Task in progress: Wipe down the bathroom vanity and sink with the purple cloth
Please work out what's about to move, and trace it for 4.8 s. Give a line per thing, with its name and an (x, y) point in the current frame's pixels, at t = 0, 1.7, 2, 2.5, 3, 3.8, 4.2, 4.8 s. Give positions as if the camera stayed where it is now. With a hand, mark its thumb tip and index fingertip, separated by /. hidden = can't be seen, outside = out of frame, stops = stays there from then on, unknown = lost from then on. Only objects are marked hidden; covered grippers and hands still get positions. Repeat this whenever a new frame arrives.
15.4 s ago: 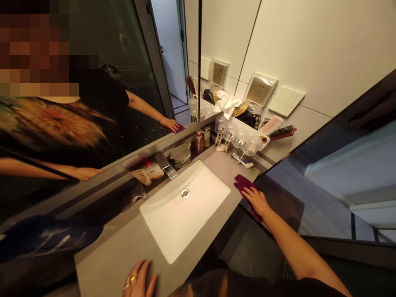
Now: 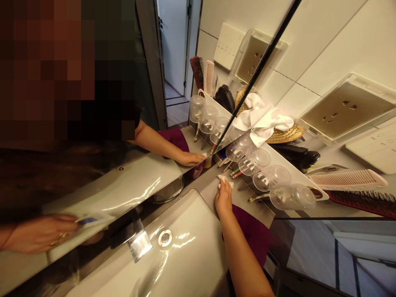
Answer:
small crumpled white tissue: (222, 180) (178, 209) (182, 221) (190, 243) (199, 270) (205, 248) (207, 238) (207, 222)
right hand: (220, 191)/(219, 179) (182, 222)/(179, 222) (202, 236)/(197, 230) outside (195, 270)/(189, 271) (199, 227)/(196, 227) (217, 242)/(211, 241) (210, 228)/(205, 228)

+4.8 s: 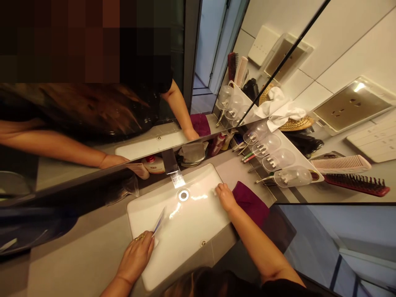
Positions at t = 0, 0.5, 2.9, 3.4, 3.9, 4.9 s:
purple cloth: (250, 205) (250, 205) (250, 205) (249, 212) (244, 223) (255, 220)
white and blue toothpaste tube: (158, 223) (145, 231) (141, 248) (163, 264) (189, 282) (256, 182)
small crumpled white tissue: (216, 191) hidden (278, 212) (273, 196) stops
left hand: (152, 238)/(152, 239) (146, 240)/(147, 242) (155, 251)/(154, 255) unknown
right hand: (218, 193)/(215, 193) (218, 202)/(215, 201) (285, 214)/(281, 208) (264, 210)/(258, 197) (257, 241)/(242, 229) unknown

